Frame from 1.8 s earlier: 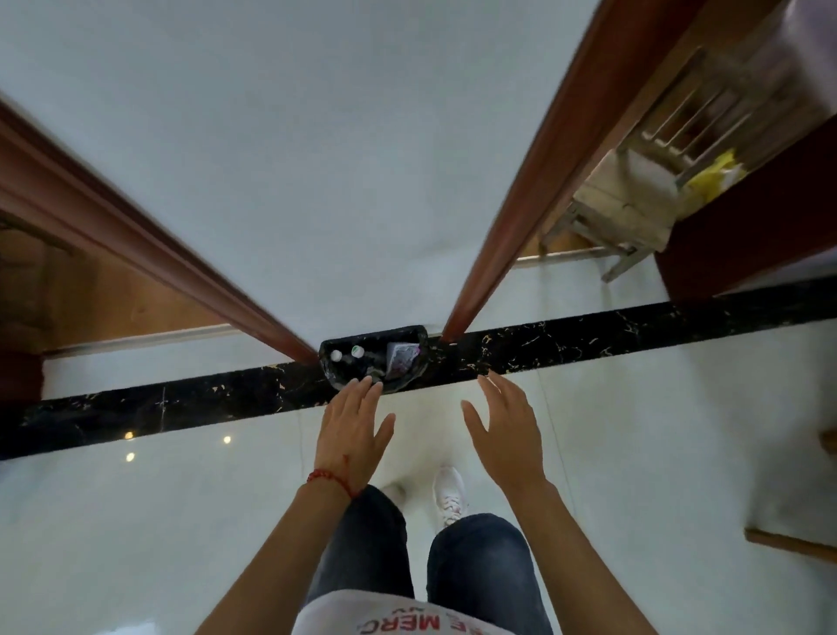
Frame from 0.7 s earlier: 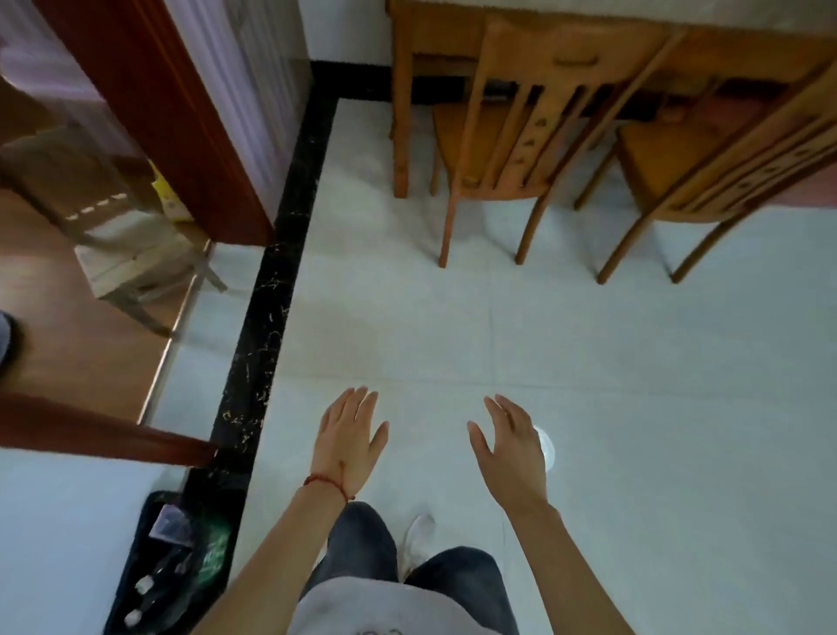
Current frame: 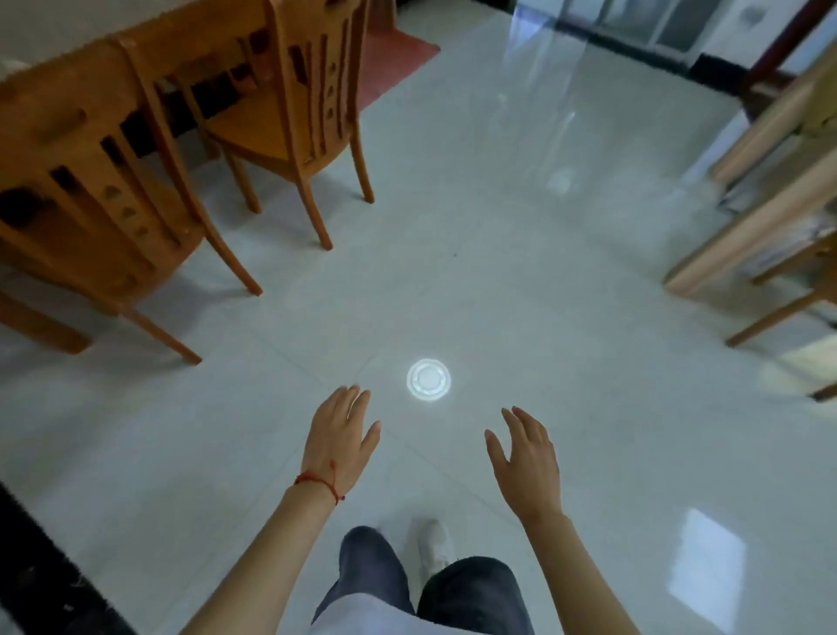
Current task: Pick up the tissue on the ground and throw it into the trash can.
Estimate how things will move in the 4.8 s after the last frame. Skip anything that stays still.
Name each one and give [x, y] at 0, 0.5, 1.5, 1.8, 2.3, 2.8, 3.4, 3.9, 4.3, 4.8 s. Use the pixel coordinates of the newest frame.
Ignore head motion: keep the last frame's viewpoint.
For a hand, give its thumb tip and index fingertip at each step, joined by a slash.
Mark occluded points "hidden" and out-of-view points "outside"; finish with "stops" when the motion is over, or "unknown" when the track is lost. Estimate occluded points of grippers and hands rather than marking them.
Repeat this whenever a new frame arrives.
left hand: [378, 420]/[363, 405] [479, 349]/[464, 335] [634, 138]/[613, 140] [650, 100]/[631, 105] [681, 53]/[659, 61] [670, 25]/[652, 35] outside outside outside outside
right hand: [488, 433]/[503, 410] [574, 388]/[592, 377] [707, 155]/[715, 153] [714, 123]/[722, 122] [740, 62]/[743, 68] [727, 29]/[731, 30] outside outside outside outside

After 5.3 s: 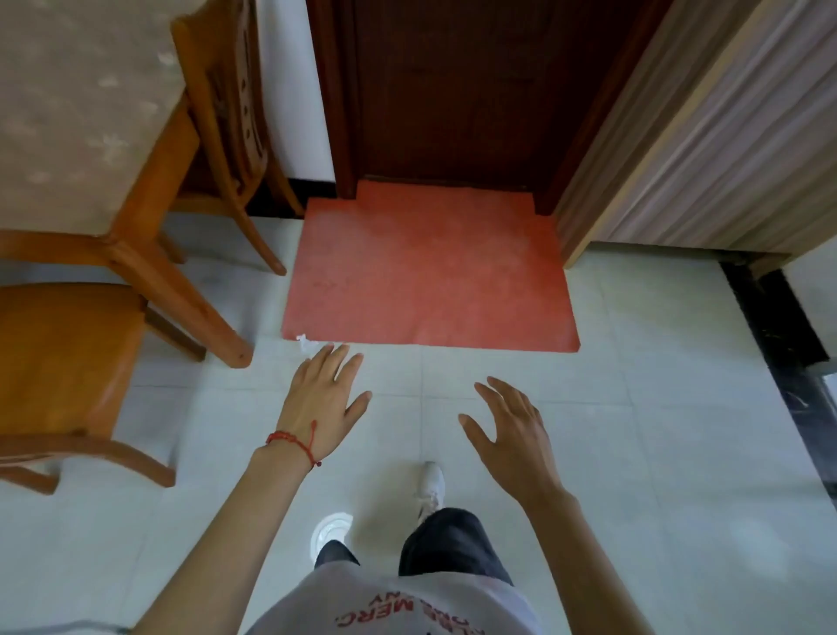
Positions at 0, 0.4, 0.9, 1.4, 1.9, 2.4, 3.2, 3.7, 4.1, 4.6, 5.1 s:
left hand: [366, 391]/[351, 367] [374, 269]/[359, 264] [326, 187]/[313, 190] [281, 176]/[261, 193] [296, 230]/[275, 242] [286, 276]/[275, 292] [313, 345]/[301, 358] [317, 353]/[306, 364] [312, 363]/[313, 361] [311, 363]/[312, 363] [300, 360]/[304, 363]
right hand: [462, 413]/[475, 382] [456, 262]/[464, 247] [394, 172]/[397, 164] [333, 136]/[330, 145] [320, 183]/[308, 184] [296, 246]/[289, 247] [311, 318]/[303, 315] [303, 323]/[296, 322] [305, 331]/[297, 330] [308, 342]/[301, 343] [304, 338]/[298, 337]

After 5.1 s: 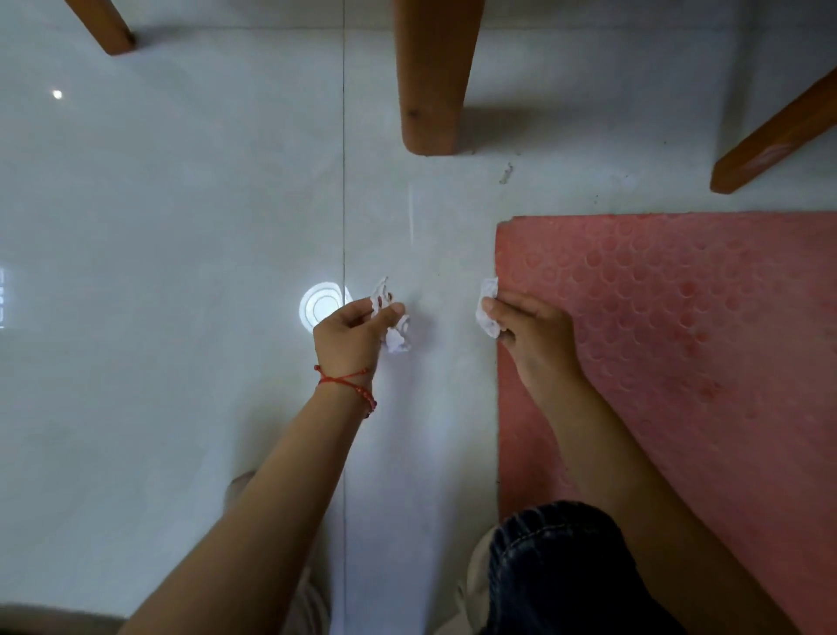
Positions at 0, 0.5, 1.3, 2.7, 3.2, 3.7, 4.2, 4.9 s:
crumpled white tissue: [391, 319] [291, 327] hidden hidden hidden hidden hidden hidden
crumpled white tissue: [489, 308] [580, 261] hidden hidden hidden hidden hidden hidden
left hand: [401, 306]/[389, 321] [316, 278]/[297, 324] unknown
right hand: [479, 305]/[480, 286] [545, 256]/[550, 205] unknown

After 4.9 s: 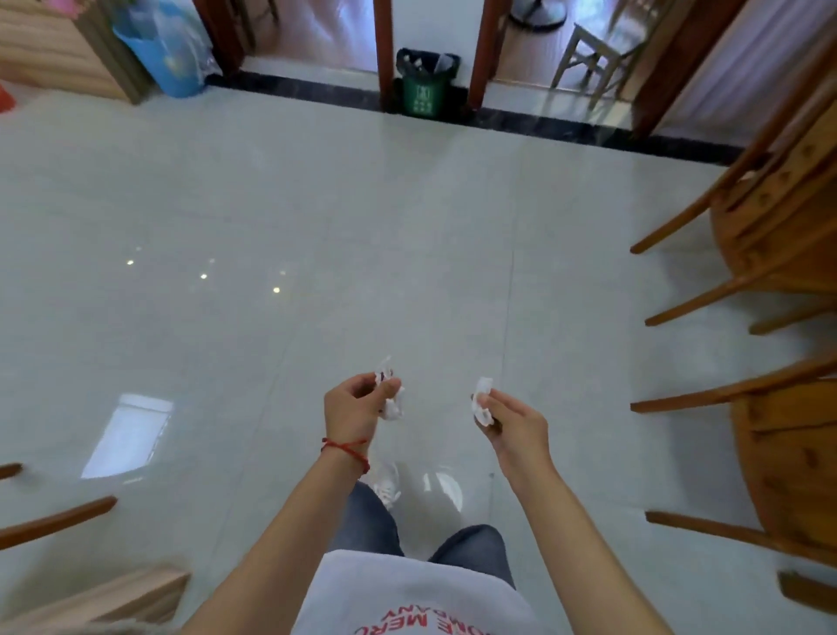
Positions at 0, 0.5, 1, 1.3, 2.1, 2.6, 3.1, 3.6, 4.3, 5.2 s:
crumpled white tissue: [390, 394] [400, 285] [419, 155] [421, 103] [414, 4] outside [407, 8] [411, 48] [425, 45] [425, 45]
crumpled white tissue: [483, 402] [478, 275] [500, 122] [488, 65] outside outside outside [448, 6] [446, 13] hidden
left hand: [398, 381]/[393, 378] [409, 252]/[406, 246] [432, 107]/[431, 101] [431, 54]/[430, 46] outside outside outside [418, 11]/[416, 12] [422, 3]/[417, 10] outside
right hand: [475, 398]/[479, 390] [474, 271]/[477, 267] [495, 117]/[496, 116] [484, 60]/[484, 63] outside outside outside [445, 3]/[446, 6] [444, 14]/[446, 8] outside/[441, 5]

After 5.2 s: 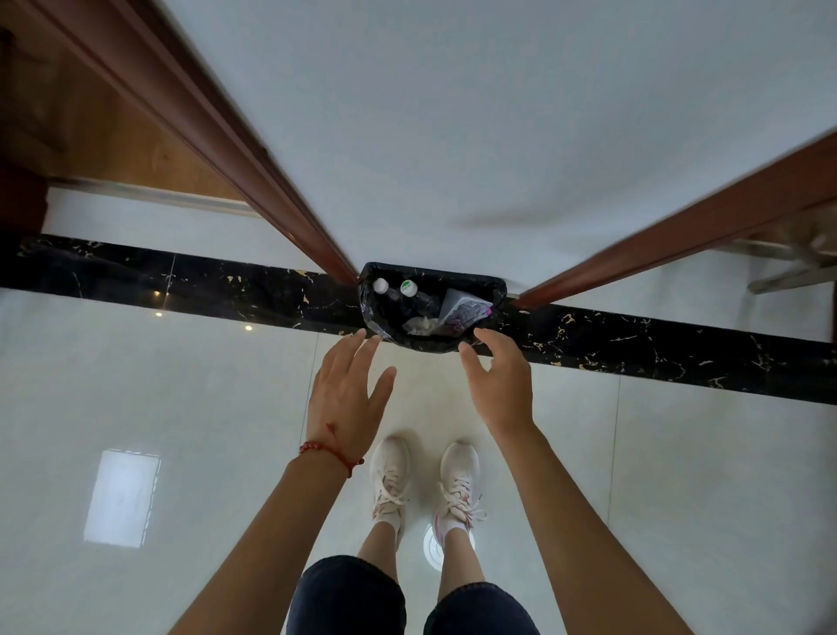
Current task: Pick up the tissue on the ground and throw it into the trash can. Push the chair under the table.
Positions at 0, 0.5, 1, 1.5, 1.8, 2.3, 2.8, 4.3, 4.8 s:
left hand: [390, 367]/[374, 345] [411, 392]/[382, 339] [585, 420]/[491, 289] unknown
right hand: [464, 342]/[474, 327] [540, 383]/[561, 348] outside/[815, 406] outside outside unknown

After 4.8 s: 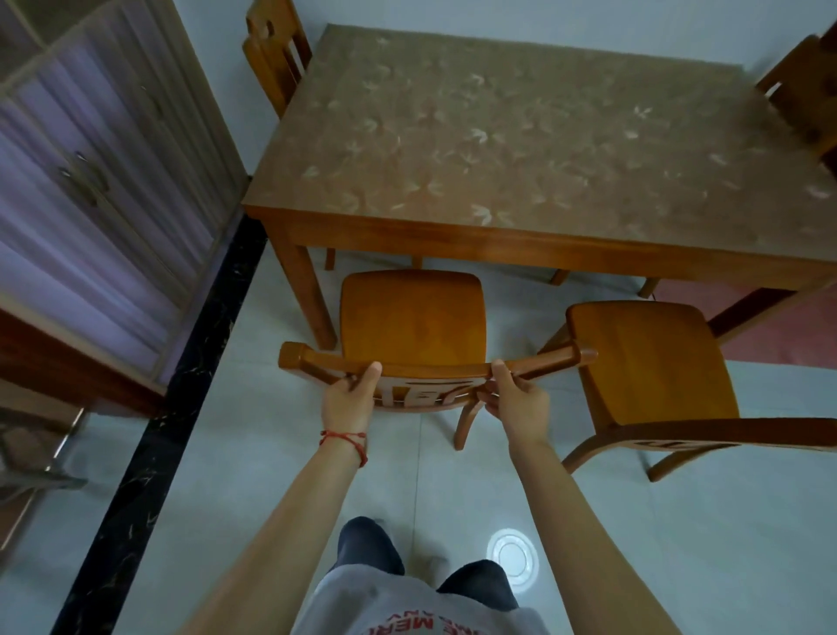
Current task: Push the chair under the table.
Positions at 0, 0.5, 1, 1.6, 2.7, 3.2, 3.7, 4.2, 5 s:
wooden dining chair with slatted back: [418, 356] [418, 355] [411, 341] [412, 305] [429, 254] [428, 252] [415, 242] [420, 234] [420, 222]
left hand: [378, 358]/[381, 383] [386, 354]/[378, 364] [362, 322]/[357, 333] [372, 270]/[367, 277] [397, 202]/[392, 208] [394, 208]/[389, 205] [378, 206]/[374, 203] [391, 205]/[386, 204] [389, 211]/[379, 216]
right hand: [494, 360]/[485, 377] [489, 353]/[476, 369] [461, 329]/[448, 349] [461, 279]/[451, 298] [473, 208]/[464, 224] [470, 209]/[462, 237] [456, 210]/[445, 240] [469, 213]/[456, 224] [471, 220]/[462, 234]

